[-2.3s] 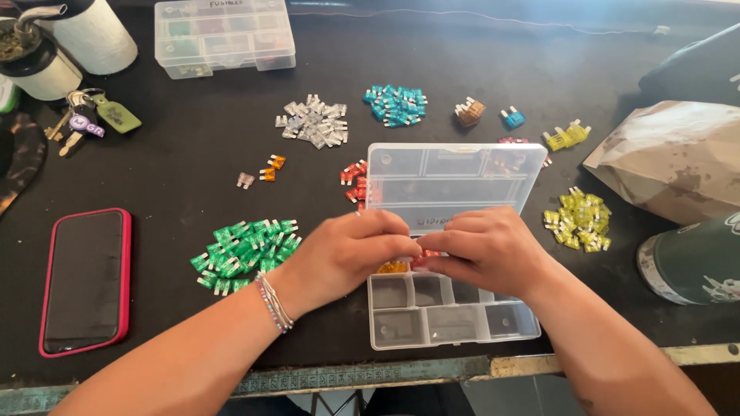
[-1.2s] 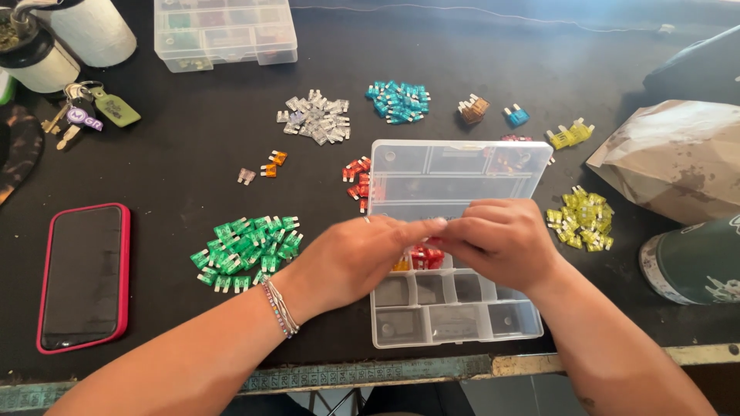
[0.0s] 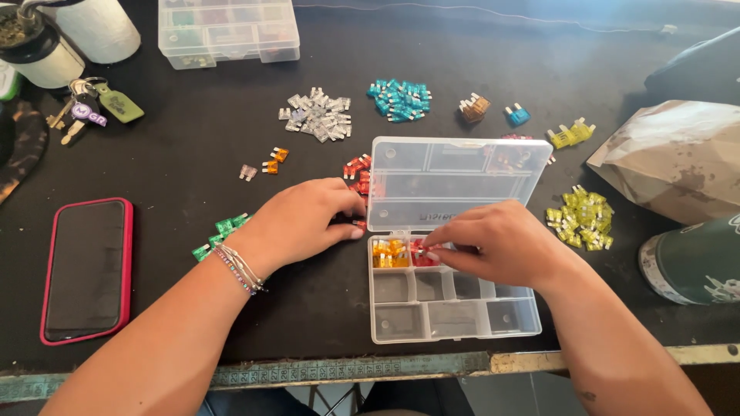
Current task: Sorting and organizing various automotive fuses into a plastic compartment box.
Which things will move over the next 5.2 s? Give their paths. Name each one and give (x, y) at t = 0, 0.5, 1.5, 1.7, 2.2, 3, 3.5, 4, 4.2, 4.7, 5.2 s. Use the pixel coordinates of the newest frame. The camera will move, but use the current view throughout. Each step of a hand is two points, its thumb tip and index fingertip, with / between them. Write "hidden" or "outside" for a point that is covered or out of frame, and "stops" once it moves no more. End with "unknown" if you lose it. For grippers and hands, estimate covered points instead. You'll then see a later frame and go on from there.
red blade fuse: (360, 224) (356, 228) (389, 216) (398, 227) (417, 240) hidden hidden hidden hidden hidden hidden
red blade fuse: hidden hidden hidden hidden hidden hidden (357, 189) (355, 191) (346, 175) hidden hidden
left hand: (356, 235)/(355, 218) (350, 236)/(350, 220) (388, 218)/(383, 206) (398, 229)/(395, 216) (407, 235)/(407, 232) (361, 175)/(356, 173) (355, 203)/(356, 181) (352, 200)/(354, 185) (344, 183)/(350, 160) (383, 221)/(402, 216) (403, 246)/(423, 249)
right hand: (432, 250)/(428, 246) (435, 245)/(431, 243) (430, 243)/(431, 241) (429, 243)/(431, 241) (426, 245)/(425, 241) (450, 241)/(442, 231) (442, 237)/(438, 237) (443, 236)/(440, 237) (442, 236)/(438, 238) (433, 238)/(431, 234) (427, 241)/(430, 241)

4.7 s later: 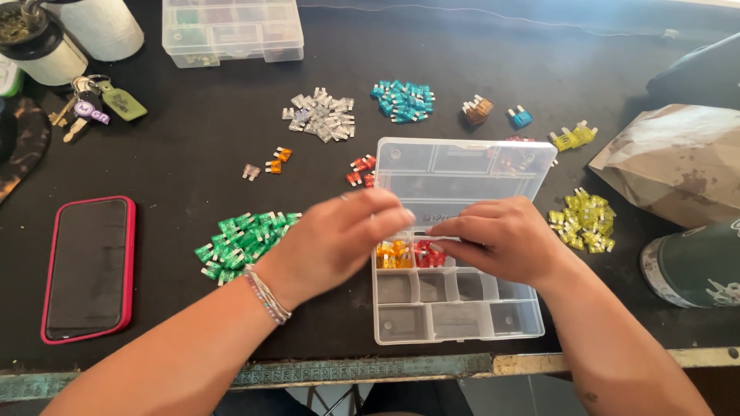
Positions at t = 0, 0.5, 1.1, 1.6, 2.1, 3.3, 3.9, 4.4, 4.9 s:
pile of red blade fuses: (363, 172) (363, 172) (363, 172) (370, 183) (370, 191) (353, 203) stops
left hand: (387, 223)/(407, 218) (407, 248)/(427, 252) (356, 169)/(365, 149) (369, 198)/(374, 165) (374, 213)/(371, 204) (411, 235)/(424, 240) (408, 231)/(422, 234) (330, 174)/(349, 150) (349, 211)/(345, 200)
right hand: (437, 240)/(435, 236) (431, 244)/(434, 244) (441, 240)/(437, 244) (444, 239)/(435, 244) (445, 240)/(437, 244) (433, 243)/(431, 234) (437, 238)/(435, 240) (446, 243)/(438, 242) (451, 252)/(448, 255)

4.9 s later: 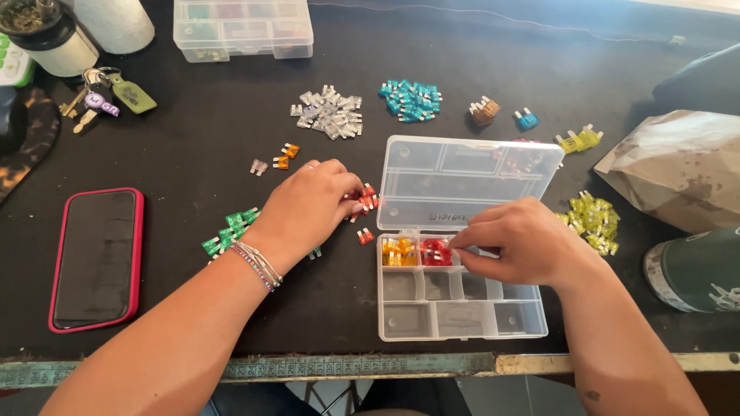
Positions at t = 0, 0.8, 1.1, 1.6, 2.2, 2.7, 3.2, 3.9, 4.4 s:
red blade fuse: hidden hidden (350, 197) (352, 190) (394, 222) (441, 257) (432, 243) hidden hidden
left hand: (354, 209)/(351, 198) (342, 203)/(351, 179) (342, 207)/(349, 193) (347, 198)/(348, 187) (430, 247)/(460, 237) (431, 261)/(470, 272) (429, 252)/(463, 253) (342, 208)/(336, 186) (337, 210)/(338, 195)
right hand: (456, 251)/(453, 254) (452, 235)/(451, 238) (453, 237)/(452, 240) (452, 236)/(452, 238) (444, 242)/(445, 241) (438, 250)/(449, 254) (445, 244)/(444, 241) (439, 252)/(440, 247) (445, 242)/(444, 241)

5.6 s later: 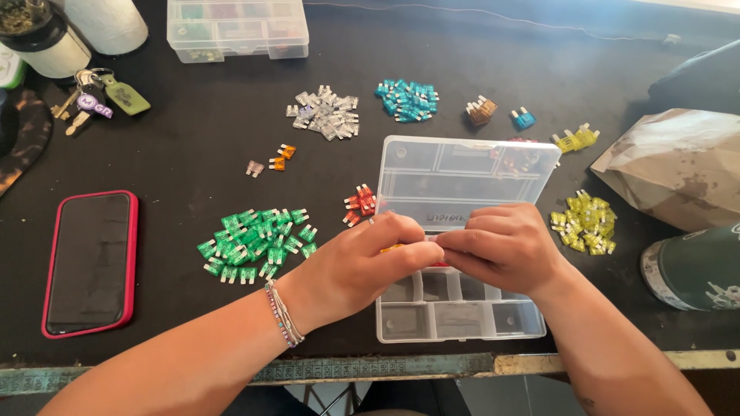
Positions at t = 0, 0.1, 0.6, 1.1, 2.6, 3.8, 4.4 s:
red blade fuse: hidden hidden hidden (352, 216) (378, 189) (439, 245) hidden
left hand: (412, 250)/(438, 258) (411, 250)/(440, 254) (377, 198)/(395, 181) (353, 234)/(353, 187) (382, 192)/(381, 186) (388, 194)/(380, 167) (347, 223)/(344, 196)
right hand: (439, 247)/(438, 247) (440, 241)/(436, 238) (434, 253)/(431, 247) (446, 251)/(440, 247) (446, 230)/(442, 228) (447, 242)/(442, 237) (452, 252)/(443, 250)

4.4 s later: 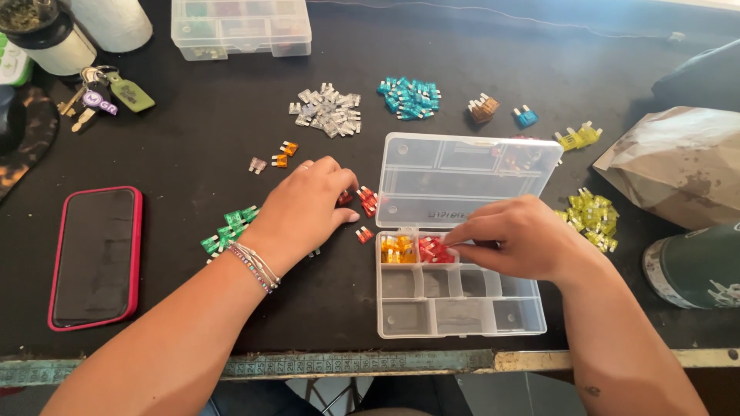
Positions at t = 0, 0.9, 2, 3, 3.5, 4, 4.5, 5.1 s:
red blade fuse: (345, 198) (384, 171) hidden hidden hidden hidden hidden hidden
red blade fuse: hidden hidden hidden (369, 202) (361, 155) (396, 197) (433, 242) hidden
left hand: (349, 220)/(347, 194) (382, 177)/(398, 160) (415, 238)/(441, 233) (367, 210)/(370, 193) (364, 164)/(365, 153) (406, 221)/(434, 215) (419, 231)/(434, 206) (366, 184)/(375, 142)
right hand: (454, 248)/(444, 247) (449, 227)/(445, 219) (443, 240)/(448, 241) (444, 236)/(443, 235) (448, 230)/(448, 231) (443, 233)/(439, 225) (448, 237)/(449, 237) (454, 249)/(446, 251)

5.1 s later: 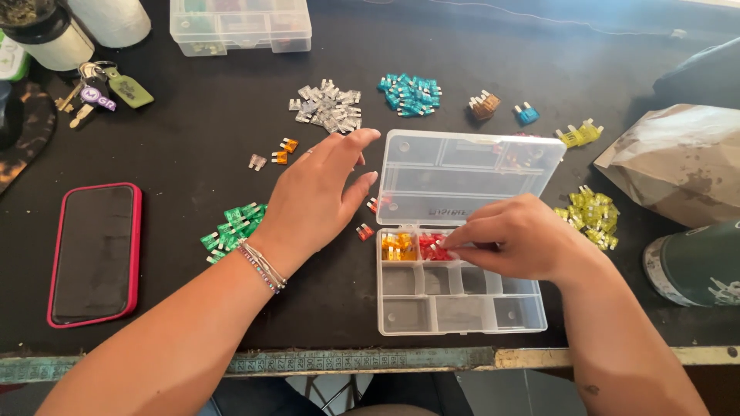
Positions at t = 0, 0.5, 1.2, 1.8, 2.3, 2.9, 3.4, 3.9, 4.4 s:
red blade fuse: (359, 192) (359, 192) (358, 197) (359, 164) (438, 231) hidden hidden hidden hidden
left hand: (366, 182)/(375, 139) (371, 189)/(381, 142) (360, 201)/(365, 189) (358, 166)/(365, 167) (421, 238)/(443, 238) (422, 233)/(450, 226) (385, 204)/(380, 193) (360, 218)/(357, 220) (357, 244)/(357, 232)
right hand: (454, 247)/(447, 249) (458, 246)/(449, 247) (454, 230)/(447, 230) (453, 230)/(450, 230) (443, 242)/(439, 232) (447, 241)/(448, 239) (446, 245)/(441, 241) (449, 244)/(442, 238) (459, 243)/(452, 238)

